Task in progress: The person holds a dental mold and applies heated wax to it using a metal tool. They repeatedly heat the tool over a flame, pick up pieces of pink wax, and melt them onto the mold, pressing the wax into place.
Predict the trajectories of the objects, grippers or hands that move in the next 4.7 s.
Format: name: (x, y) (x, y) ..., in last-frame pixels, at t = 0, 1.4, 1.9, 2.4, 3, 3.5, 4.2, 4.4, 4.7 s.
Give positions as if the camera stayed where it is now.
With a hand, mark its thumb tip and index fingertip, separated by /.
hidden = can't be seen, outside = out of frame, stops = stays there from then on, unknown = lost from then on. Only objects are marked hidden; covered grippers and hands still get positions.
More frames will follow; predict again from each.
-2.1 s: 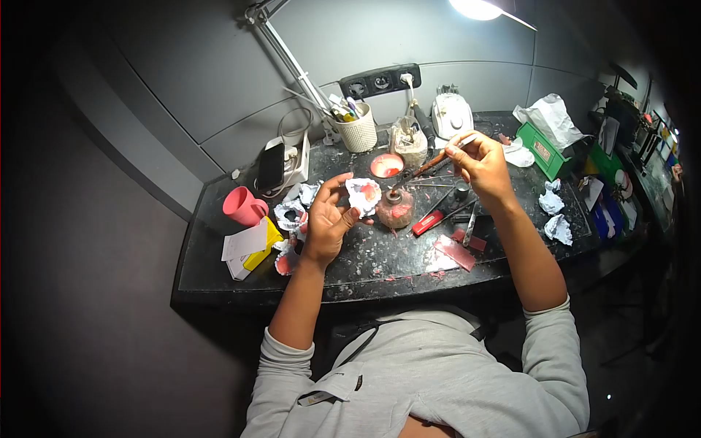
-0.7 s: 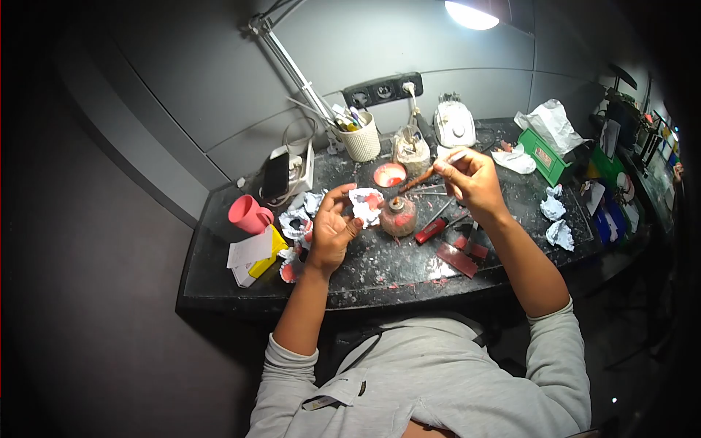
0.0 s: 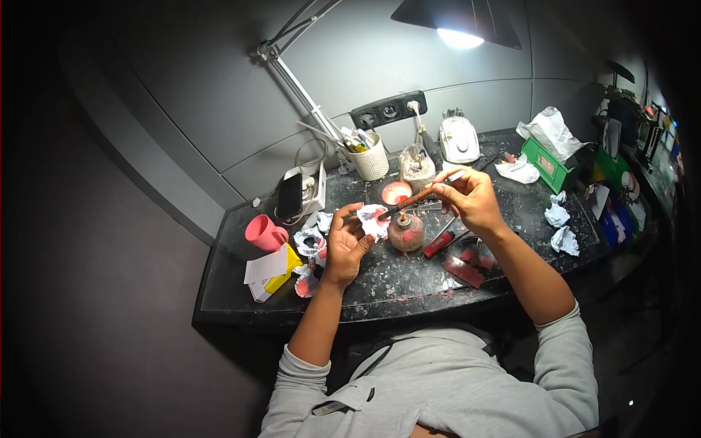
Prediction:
white dental mold with pink wax: (373, 221) (359, 216) (362, 217) (363, 220) (353, 220) (353, 221) (349, 211) stops
metal wax knife with brown handle: (419, 196) (437, 188) (437, 187) (436, 189) (436, 188) (436, 188) (433, 222) (426, 226) (428, 227)
left hand: (376, 232)/(360, 201) (364, 223)/(352, 197) (357, 220)/(360, 202) (344, 217)/(358, 199) (324, 212)/(352, 201) (321, 210)/(354, 203) (349, 220)/(344, 194) (334, 213)/(341, 193) (323, 209)/(344, 196)
right hand: (435, 182)/(436, 182) (446, 175)/(448, 175) (445, 176)/(448, 176) (445, 176)/(448, 176) (446, 176)/(447, 176) (445, 176)/(447, 177) (430, 195)/(434, 202) (422, 201)/(427, 211) (420, 202)/(426, 212)

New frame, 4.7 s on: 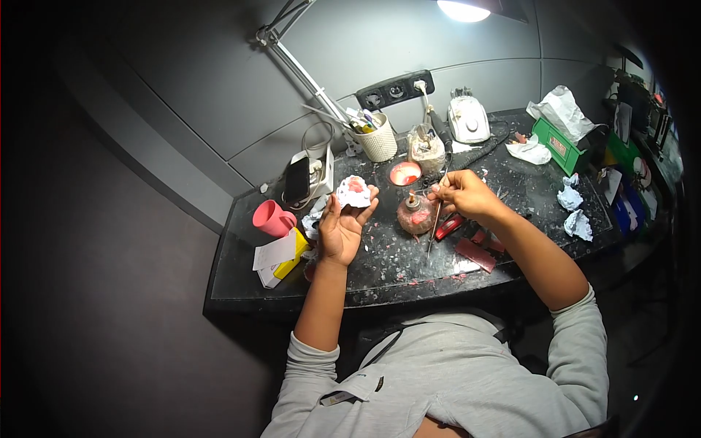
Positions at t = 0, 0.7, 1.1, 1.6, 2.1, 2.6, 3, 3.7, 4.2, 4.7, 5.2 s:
white dental mold with pink wax: (353, 193) (367, 199) (381, 210) (384, 213) (389, 211) (389, 209) (349, 195) (359, 215) (376, 226) stops
metal wax knife with brown handle: (438, 208) (441, 207) (445, 206) (444, 208) (443, 209) (443, 208) (441, 183) (436, 178) (435, 177) (447, 158) (443, 167)
left hand: (330, 191)/(351, 178) (368, 210)/(364, 181) (385, 229)/(375, 187) (388, 233)/(381, 190) (393, 233)/(386, 190) (392, 229)/(386, 188) (324, 194)/(347, 184) (332, 195)/(361, 202) (359, 203)/(374, 207) stops
right hand: (430, 183)/(436, 193) (433, 182)/(441, 191) (438, 180)/(446, 189) (436, 182)/(447, 192) (433, 185)/(448, 195) (435, 186)/(446, 194) (446, 163)/(447, 167) (449, 156)/(449, 159) (450, 155)/(451, 153) (459, 148)/(457, 145) (453, 155)/(452, 152)

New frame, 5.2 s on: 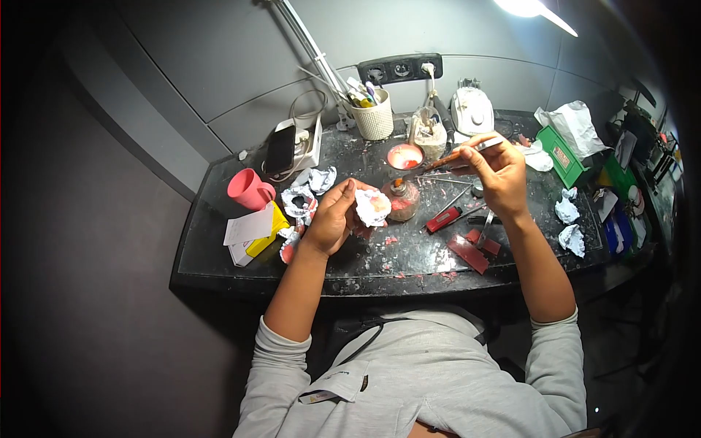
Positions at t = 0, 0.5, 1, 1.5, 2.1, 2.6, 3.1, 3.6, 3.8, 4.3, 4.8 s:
metal wax knife with brown handle: (453, 157) (428, 181) (431, 181) (447, 161) (450, 160) (459, 150) (446, 163) (457, 151) (456, 152) (423, 187) (420, 189)
right hand: (467, 146)/(466, 143) (442, 175)/(439, 168) (444, 176)/(441, 166) (460, 153)/(459, 148) (462, 155)/(462, 148) (471, 144)/(471, 138) (461, 158)/(460, 150) (470, 148)/(470, 140) (469, 146)/(468, 139) (441, 180)/(440, 169) (433, 190)/(432, 177)

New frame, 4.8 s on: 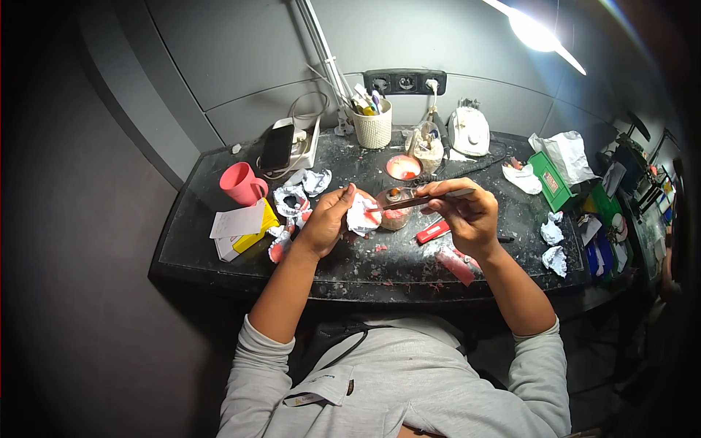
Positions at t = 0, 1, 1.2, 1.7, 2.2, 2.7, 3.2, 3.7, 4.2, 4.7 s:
white dental mold with pink wax: (363, 214) (352, 189) (358, 189) (383, 190) (345, 183) (319, 179) (330, 181) (336, 179) (335, 174) (321, 166)
metal wax knife with brown handle: (419, 200) (420, 226) (421, 230) (430, 227) (432, 224) (435, 220) (439, 220) (443, 213) stops
left hand: (351, 181)/(373, 199) (337, 174)/(355, 176) (352, 180)/(360, 172) (387, 199)/(381, 176) (330, 172)/(344, 165) (296, 163)/(318, 165) (304, 165)/(327, 167) (313, 173)/(328, 160) (317, 174)/(330, 157) (303, 171)/(314, 155)
right hand: (432, 202)/(433, 190) (417, 198)/(427, 210) (416, 206)/(427, 217) (425, 202)/(440, 215) (427, 201)/(440, 212) (433, 196)/(443, 205) (436, 191)/(446, 202) (439, 189)/(447, 199) (441, 188)/(448, 198) (444, 184)/(452, 197)

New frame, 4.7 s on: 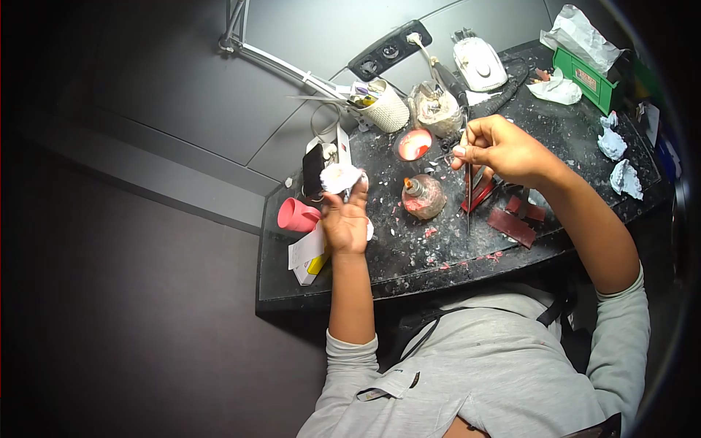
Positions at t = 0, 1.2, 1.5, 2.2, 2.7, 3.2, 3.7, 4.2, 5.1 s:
white dental mold with pink wax: (341, 178) (390, 179) (399, 181) (401, 184) (340, 181) (347, 253) (365, 268) (365, 214) (388, 222)
metal wax knife with brown handle: (469, 175) (469, 173) (469, 170) (470, 172) (472, 167) (472, 160) (473, 160) (474, 132) (452, 122)
left hand: (323, 193)/(333, 171) (404, 198)/(382, 161) (410, 199)/(393, 158) (410, 203)/(394, 163) (318, 195)/(340, 171) (289, 285)/(347, 220) (295, 300)/(364, 226) (349, 236)/(361, 200) (407, 230)/(386, 202)
right hand: (452, 146)/(469, 155) (453, 145)/(471, 152) (454, 148)/(472, 154) (453, 148)/(471, 154) (457, 140)/(472, 147) (459, 135)/(473, 142) (459, 134)/(475, 140) (466, 105)/(475, 118) (462, 110)/(461, 106)

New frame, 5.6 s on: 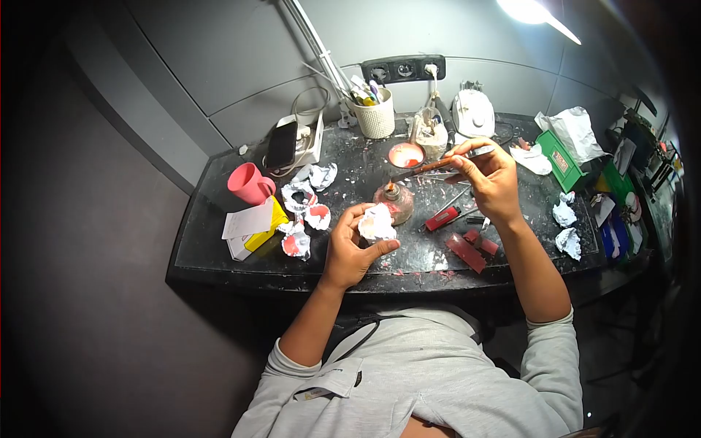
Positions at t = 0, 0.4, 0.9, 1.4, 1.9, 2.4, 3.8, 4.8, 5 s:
white dental mold with pink wax: (377, 223) (375, 222) (374, 221) (375, 222) (372, 223) (370, 223) (375, 224) (360, 223) (358, 223)
metal wax knife with brown handle: (441, 163) (423, 189) (411, 203) (411, 204) (458, 149) (456, 153) (414, 206) (411, 217) (405, 228)
left hand: (396, 239)/(377, 205) (399, 240)/(369, 202) (400, 239)/(365, 203) (399, 242)/(367, 204) (397, 240)/(363, 205) (395, 239)/(361, 205) (397, 241)/(367, 206) (379, 230)/(350, 206) (373, 229)/(346, 208)
right hand: (456, 155)/(455, 150) (442, 178)/(442, 170) (426, 198)/(426, 187) (426, 198)/(426, 188) (469, 147)/(471, 140) (467, 148)/(469, 141) (431, 198)/(430, 186) (420, 216)/(425, 206) (415, 230)/(419, 221)

